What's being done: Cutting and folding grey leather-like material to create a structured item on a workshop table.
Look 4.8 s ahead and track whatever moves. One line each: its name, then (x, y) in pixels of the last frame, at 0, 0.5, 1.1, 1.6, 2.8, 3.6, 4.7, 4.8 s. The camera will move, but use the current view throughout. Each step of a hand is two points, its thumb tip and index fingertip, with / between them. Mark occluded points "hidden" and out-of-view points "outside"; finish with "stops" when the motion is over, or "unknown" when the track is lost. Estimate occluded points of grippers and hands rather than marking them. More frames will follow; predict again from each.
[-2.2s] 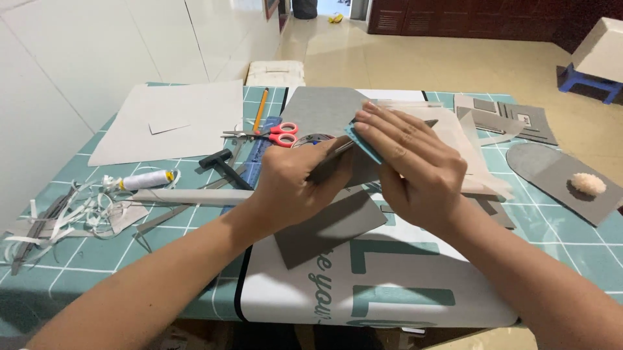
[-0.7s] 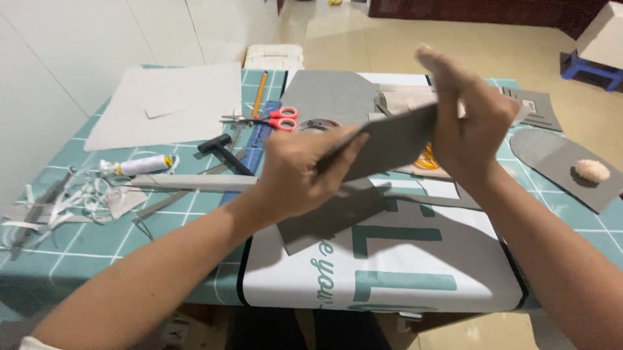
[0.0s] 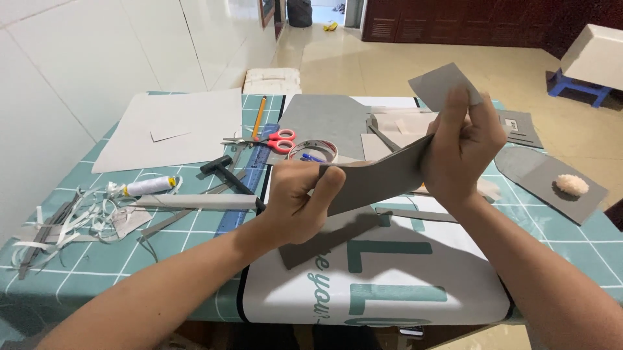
grey rectangular leather panel: (378, 182) (378, 173) (360, 184) (351, 198) (358, 197) (358, 189) (354, 200) (352, 206)
small grey and blue sandpaper piece: (444, 87) (420, 77) (354, 148) (339, 162) (352, 161) (360, 151) (348, 162) (345, 166)
left hand: (337, 169)/(337, 205) (356, 173)/(357, 153) (348, 160)/(332, 182) (346, 170)/(323, 191) (354, 171)/(332, 188) (351, 160)/(329, 184) (342, 161)/(316, 187) (339, 166)/(311, 190)
right hand: (463, 95)/(442, 106) (416, 90)/(409, 68) (367, 147)/(344, 136) (354, 165)/(329, 148) (372, 157)/(341, 147) (369, 150)/(349, 142) (361, 163)/(337, 149) (360, 164)/(333, 152)

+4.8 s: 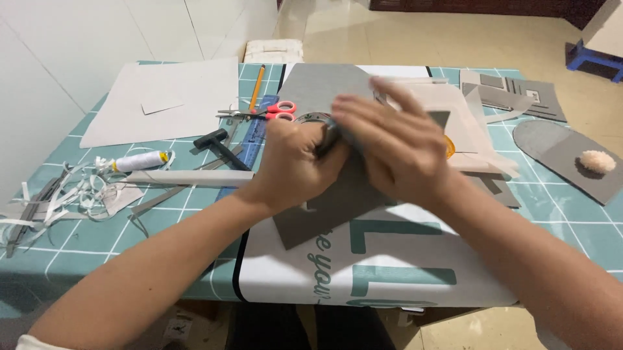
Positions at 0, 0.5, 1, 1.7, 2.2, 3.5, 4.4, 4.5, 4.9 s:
grey rectangular leather panel: (355, 180) (353, 175) (363, 156) (357, 165) (353, 171) (354, 170) (356, 158) (359, 167) (372, 134)
small grey and blue sandpaper piece: (349, 134) (337, 138) (370, 110) (352, 121) (346, 126) (343, 131) (369, 112) (363, 128) (389, 97)
left hand: (342, 136)/(311, 162) (338, 140)/(311, 162) (354, 122)/(318, 157) (348, 125)/(318, 156) (347, 131)/(316, 160) (339, 137)/(314, 159) (348, 122)/(317, 157) (351, 139)/(350, 148) (340, 122)/(342, 115)
right hand: (366, 131)/(335, 118) (353, 136)/(326, 126) (392, 106)/(362, 99) (375, 121)/(343, 111) (359, 126)/(336, 114) (358, 134)/(330, 124) (387, 111)/(360, 103) (374, 123)/(350, 114) (431, 71)/(410, 64)

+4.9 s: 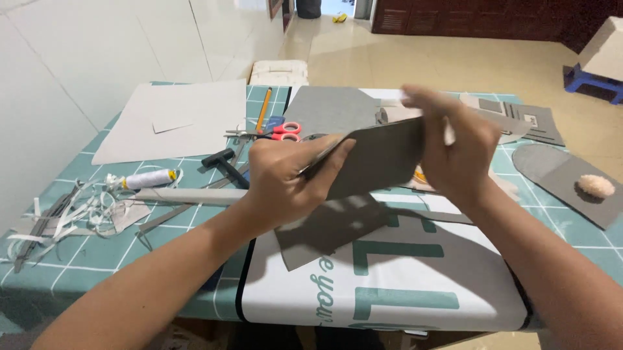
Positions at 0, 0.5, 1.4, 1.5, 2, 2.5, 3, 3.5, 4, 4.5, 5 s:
grey rectangular leather panel: (375, 158) (385, 238) (424, 264) (415, 259) (369, 115) (386, 143) (365, 158) (362, 154) (364, 170) (357, 179) (360, 179)
small grey and blue sandpaper piece: (391, 124) (418, 92) (385, 118) (395, 99) (461, 74) (456, 55) (379, 117) (376, 116) (367, 125) (358, 134) (363, 131)
left hand: (344, 148)/(347, 141) (322, 122)/(388, 170) (373, 226)/(360, 207) (369, 212)/(362, 199) (324, 112)/(319, 108) (359, 158)/(371, 134) (352, 150)/(357, 129) (350, 145)/(357, 135) (352, 137)/(357, 132) (347, 135)/(348, 153) (345, 132)/(339, 169)
right hand: (431, 100)/(411, 93) (442, 93)/(415, 104) (408, 116)/(381, 110) (419, 96)/(392, 94) (487, 71)/(471, 71) (465, 70)/(459, 43) (399, 122)/(373, 105) (394, 124)/(370, 106) (415, 98)/(401, 80) (365, 139)/(340, 121) (375, 136)/(350, 120)

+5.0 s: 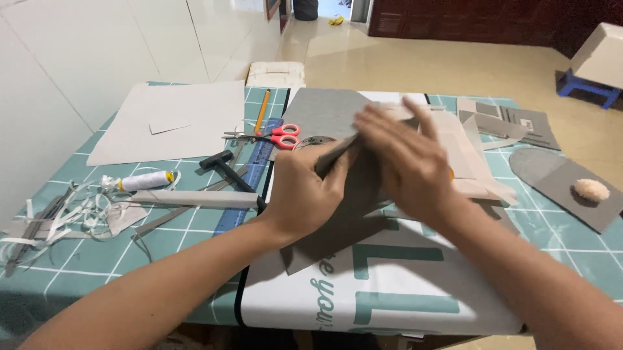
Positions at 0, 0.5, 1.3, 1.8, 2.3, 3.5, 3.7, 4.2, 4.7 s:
grey rectangular leather panel: (361, 185) (361, 188) (376, 162) (358, 197) (360, 192) (367, 162) (370, 163) (378, 163) (376, 179)
small grey and blue sandpaper piece: (365, 136) (349, 147) (321, 168) (354, 150) hidden (396, 112) (388, 121) (362, 147) (378, 143)
left hand: (347, 137)/(340, 174) (350, 154)/(339, 179) (335, 170)/(318, 188) (348, 163)/(331, 186) (351, 157)/(327, 185) (344, 141)/(350, 145) (350, 149)/(359, 149) (353, 181)/(338, 196) (358, 167)/(369, 154)
right hand: (377, 141)/(352, 125) (377, 144)/(351, 133) (341, 182)/(310, 169) (368, 158)/(344, 143) (372, 153)/(347, 139) (409, 117)/(388, 104) (404, 129)/(378, 113) (360, 195)/(328, 176) (398, 151)/(372, 138)

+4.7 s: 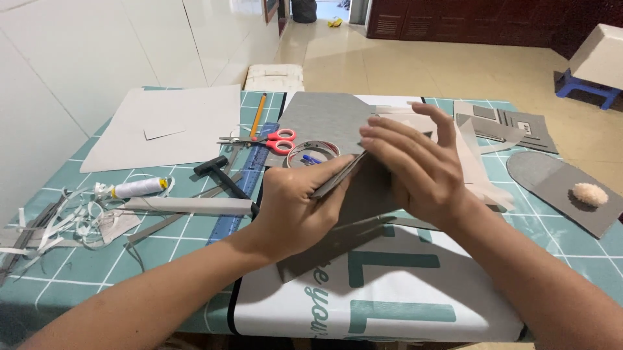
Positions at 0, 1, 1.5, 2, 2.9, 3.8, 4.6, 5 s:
grey rectangular leather panel: (368, 187) (381, 181) (405, 201) (374, 154) (356, 191) (383, 171) (340, 139) (389, 242)
small grey and blue sandpaper piece: (370, 150) (428, 95) (435, 102) (426, 69) (354, 137) (317, 166) (407, 101) (369, 122)
left hand: (350, 174)/(361, 161) (377, 198)/(388, 173) (397, 247)/(400, 228) (345, 166)/(357, 151) (349, 161)/(315, 189) (341, 189)/(341, 194) (320, 129)/(313, 161) (395, 238)/(400, 213)
right hand: (390, 158)/(364, 145) (458, 89)/(435, 87) (454, 93)/(438, 112) (427, 88)/(412, 78) (377, 150)/(348, 133) (342, 174)/(312, 155) (417, 98)/(399, 93) (392, 125)/(373, 126)

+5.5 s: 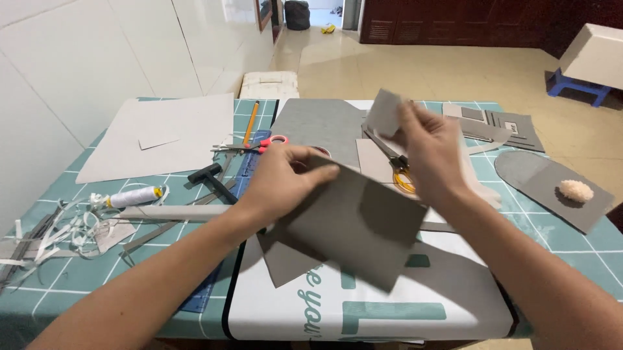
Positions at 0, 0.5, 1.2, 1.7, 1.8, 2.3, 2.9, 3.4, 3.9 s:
grey rectangular leather panel: (352, 222) (336, 196) (334, 202) (337, 201) (338, 201) (340, 204) (335, 205) (341, 202) (341, 210)
small grey and blue sandpaper piece: (386, 112) (330, 144) (333, 136) (324, 141) (324, 142) (339, 135) (327, 140) (336, 140) (321, 161)
left hand: (339, 170)/(335, 165) (327, 159)/(319, 155) (324, 158)/(328, 181) (325, 162)/(326, 185) (326, 163)/(329, 182) (335, 163)/(338, 178) (337, 166)/(333, 185) (334, 163)/(338, 156) (341, 182)/(328, 188)
right hand: (401, 99)/(384, 103) (340, 153)/(322, 134) (338, 160)/(314, 144) (337, 164)/(308, 154) (338, 170)/(313, 156) (347, 158)/(322, 146) (349, 160)/(320, 151) (357, 153)/(334, 142) (344, 178)/(319, 161)

